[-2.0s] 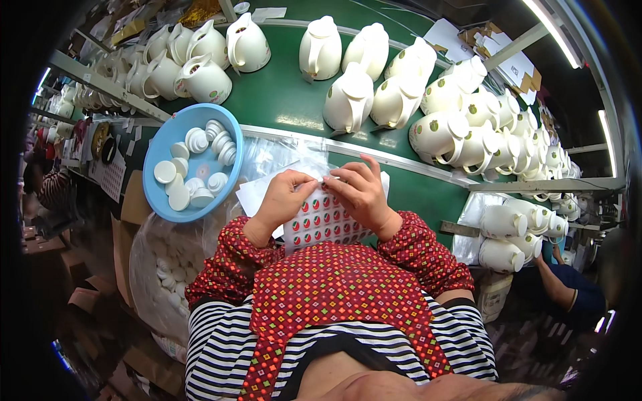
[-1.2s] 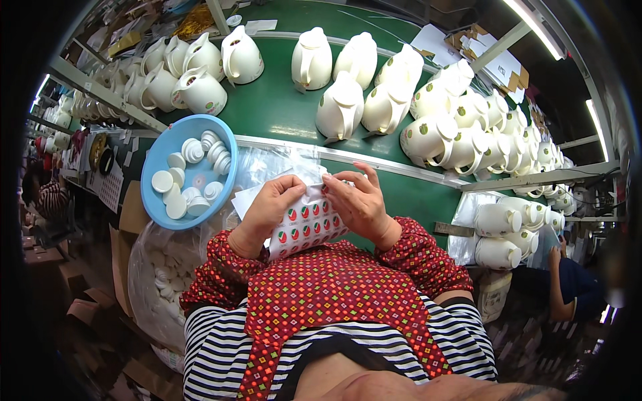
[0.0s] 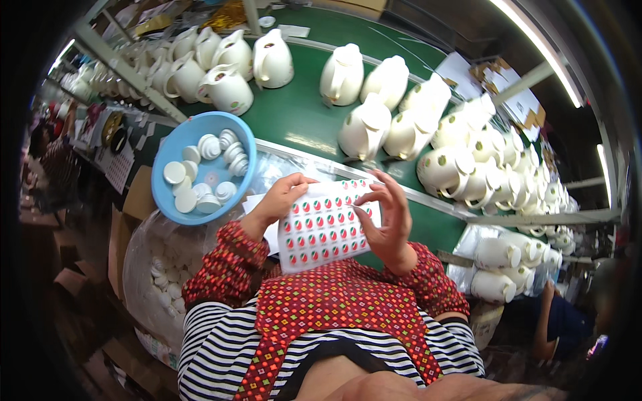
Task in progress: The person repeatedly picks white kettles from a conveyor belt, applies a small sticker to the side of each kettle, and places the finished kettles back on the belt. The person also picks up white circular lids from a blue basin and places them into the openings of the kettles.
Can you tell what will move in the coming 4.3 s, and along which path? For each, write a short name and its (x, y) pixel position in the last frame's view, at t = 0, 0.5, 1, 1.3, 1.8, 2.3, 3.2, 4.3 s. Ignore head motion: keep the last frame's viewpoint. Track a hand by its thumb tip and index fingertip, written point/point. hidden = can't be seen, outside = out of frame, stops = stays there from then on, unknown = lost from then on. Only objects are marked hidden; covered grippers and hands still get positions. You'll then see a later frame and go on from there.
sheet of red and green stickers: (327, 225) (278, 194) stops
white kettle: (273, 60) (273, 60) (272, 63) (295, 126) (334, 230) (339, 236) (340, 224) (318, 114)
small red and green sticker: (354, 206) (355, 202) (357, 199) (347, 192) (351, 272) (342, 270) (336, 252) hidden
left hand: (308, 187)/(313, 193) (288, 111)/(272, 92) (287, 72)/(279, 78) (292, 104)/(298, 121) (321, 176)/(338, 179) (341, 179)/(361, 187) (331, 174)/(345, 178) (208, 97)/(199, 86)
right hand: (356, 210)/(381, 178) (363, 206)/(388, 167) (365, 202)/(393, 163) (357, 196)/(391, 137) (358, 271)/(372, 214) (352, 268)/(331, 230) (334, 267)/(364, 189) (353, 206)/(367, 171)

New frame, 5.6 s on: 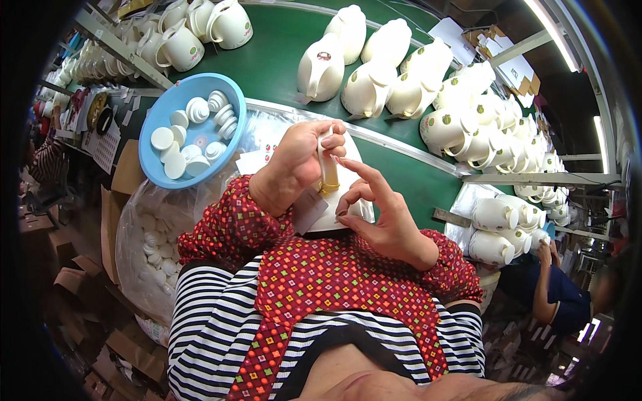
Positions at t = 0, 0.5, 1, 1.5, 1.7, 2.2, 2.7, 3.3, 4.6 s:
white kettle: (336, 185) (330, 183) (270, 55) (290, 25) (295, 27) stops
white kettle: (230, 25) (230, 25) (230, 25) (230, 25) (230, 25) (233, 30) (298, 127) (306, 174) (266, 59)
left hand: (334, 123)/(343, 124) (330, 122)/(341, 120) (267, 66)/(285, 82) (297, 29)/(305, 44) (278, 31)/(270, 34) (239, 24)/(240, 30) (293, 81)/(303, 80) (309, 122)/(314, 121) (243, 77)/(239, 72)
right hand: (345, 219)/(341, 161) (334, 211)/(344, 154) (343, 194)/(375, 128) (336, 160)/(355, 115) (340, 148)/(345, 124) (336, 134)/(337, 129) (306, 162)/(308, 154) (312, 209)/(313, 200) (253, 122)/(251, 102)

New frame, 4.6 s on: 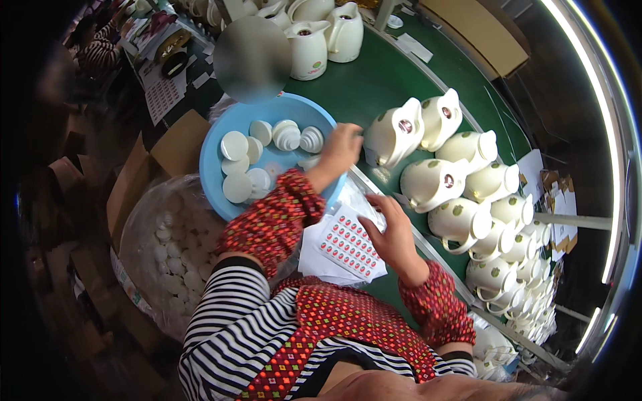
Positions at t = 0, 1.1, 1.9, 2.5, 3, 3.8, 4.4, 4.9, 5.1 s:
white round lid: (311, 139) (311, 148) (310, 151) (307, 122) (411, 216) (427, 228) (429, 164) (450, 114) (450, 113)
white round lid: (287, 135) hidden (298, 145) (298, 124) (399, 209) (419, 222) (419, 161) (389, 168) (387, 167)
left hand: (360, 139)/(358, 129) (308, 162)/(307, 136) (310, 164)/(301, 141) (313, 133)/(293, 114) (411, 235)/(406, 201) (427, 244)/(425, 215) (431, 185)/(427, 140) (397, 171)/(388, 159) (396, 170)/(387, 159)
right hand: (361, 221)/(368, 198) (443, 181)/(464, 161) (450, 200)/(453, 166) (455, 197)/(443, 176) (453, 194)/(470, 167) (439, 179)/(463, 181) (428, 170)/(431, 152) (459, 134)/(443, 105) (452, 134)/(456, 97)

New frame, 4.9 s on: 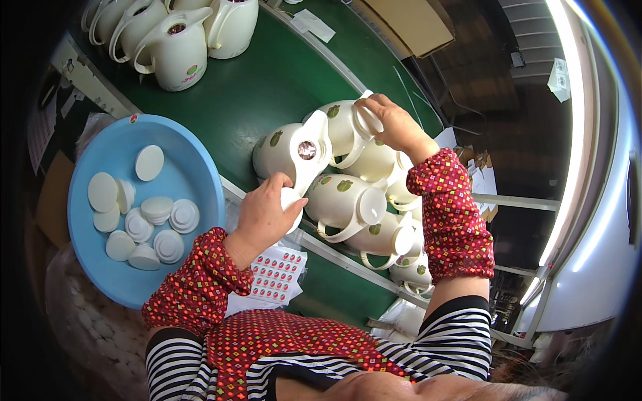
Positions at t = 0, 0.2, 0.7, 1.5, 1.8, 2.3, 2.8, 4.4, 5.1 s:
white round lid: (368, 117) (368, 115) (364, 115) (366, 119) (364, 121) (368, 120) (370, 121) (374, 129) (374, 129)
white round lid: (291, 209) (289, 209) (291, 205) hidden hidden hidden hidden (324, 193) (322, 163)
left hand: (301, 201)/(288, 186) (299, 201)/(287, 186) (300, 196)/(290, 183) (368, 185)/(354, 162) (368, 187)/(355, 164) (369, 188)/(355, 163) (371, 190)/(358, 167) (300, 187)/(295, 172) (313, 211)/(307, 200)
right hand: (377, 139)/(358, 104) (368, 140)/(375, 92) (349, 123)/(367, 99) (356, 130)/(382, 110) (369, 139)/(354, 108) (356, 118)/(376, 92) (365, 129)/(374, 96) (319, 206)/(329, 163) (332, 187)/(310, 150)

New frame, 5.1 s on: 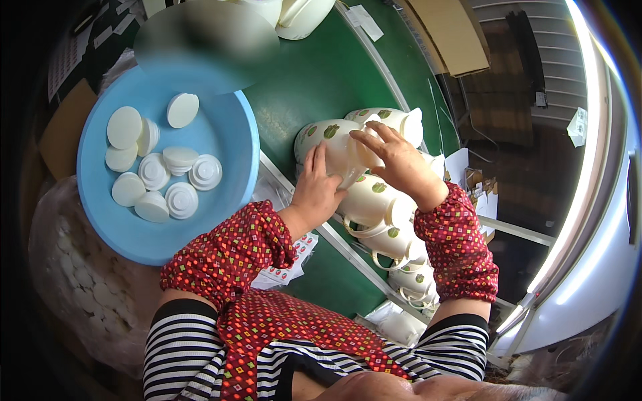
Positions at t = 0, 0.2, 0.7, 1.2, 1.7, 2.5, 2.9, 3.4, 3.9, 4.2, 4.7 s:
sheet of red and green stickers: (291, 261) (291, 261) (291, 261) (291, 261) (291, 261) (291, 261) (275, 253) (302, 325) (338, 369) (344, 375) (348, 382)
white round lid: (368, 147) (370, 144) (369, 147) (365, 144) (368, 146) (379, 156) stops
small red and green sticker: hidden hidden hidden hidden hidden hidden hidden (310, 280) (330, 316) (334, 320) (350, 332)
left hand: (342, 193)/(339, 181) (343, 193)/(337, 181) (344, 194)/(336, 184) (344, 195)/(334, 185) (345, 196)/(335, 188) (287, 108)/(290, 85) (282, 231)/(290, 221) (302, 278)/(299, 270) (320, 310)/(312, 302) (323, 310)/(316, 306) (336, 317)/(327, 311)
right hand: (369, 173)/(359, 133) (375, 167)/(378, 120) (363, 171)/(365, 130) (354, 158)/(375, 139) (350, 157)/(360, 132) (292, 259)/(305, 241) (292, 241)/(298, 233) (322, 286)/(327, 281) (350, 321)/(369, 315) (355, 327)/(380, 327) (343, 325)/(379, 323)

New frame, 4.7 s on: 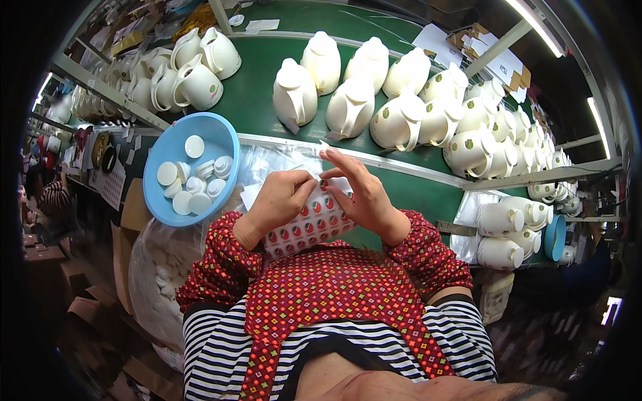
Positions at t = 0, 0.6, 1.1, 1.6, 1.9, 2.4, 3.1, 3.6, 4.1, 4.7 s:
sheet of red and green stickers: (309, 219) (291, 205) (271, 193) stops
white kettle: (199, 84) (199, 84) (201, 87) (215, 68) (279, 148) (303, 219) (291, 224) (250, 133) (230, 81) (229, 77)
small red and green sticker: (324, 185) (322, 181) (344, 181) (317, 158) (302, 202) (312, 253) (308, 247) hidden hidden hidden
left hand: (315, 184)/(312, 188) (296, 183)/(296, 176) (189, 98)/(179, 98) (208, 67)/(219, 59) (264, 108)/(279, 103) (309, 161)/(319, 165) (305, 162)/(316, 165) (252, 117)/(266, 116) (238, 91)/(247, 100) (225, 51)/(229, 53)
right hand: (330, 191)/(325, 153) (331, 182)/(339, 136) (355, 183)/(368, 135) (331, 162)/(342, 100) (317, 204)/(318, 129) (326, 248)/(293, 208) (313, 240)/(289, 216) (317, 209)/(347, 145) (304, 178)/(323, 123) (296, 144)/(310, 96)

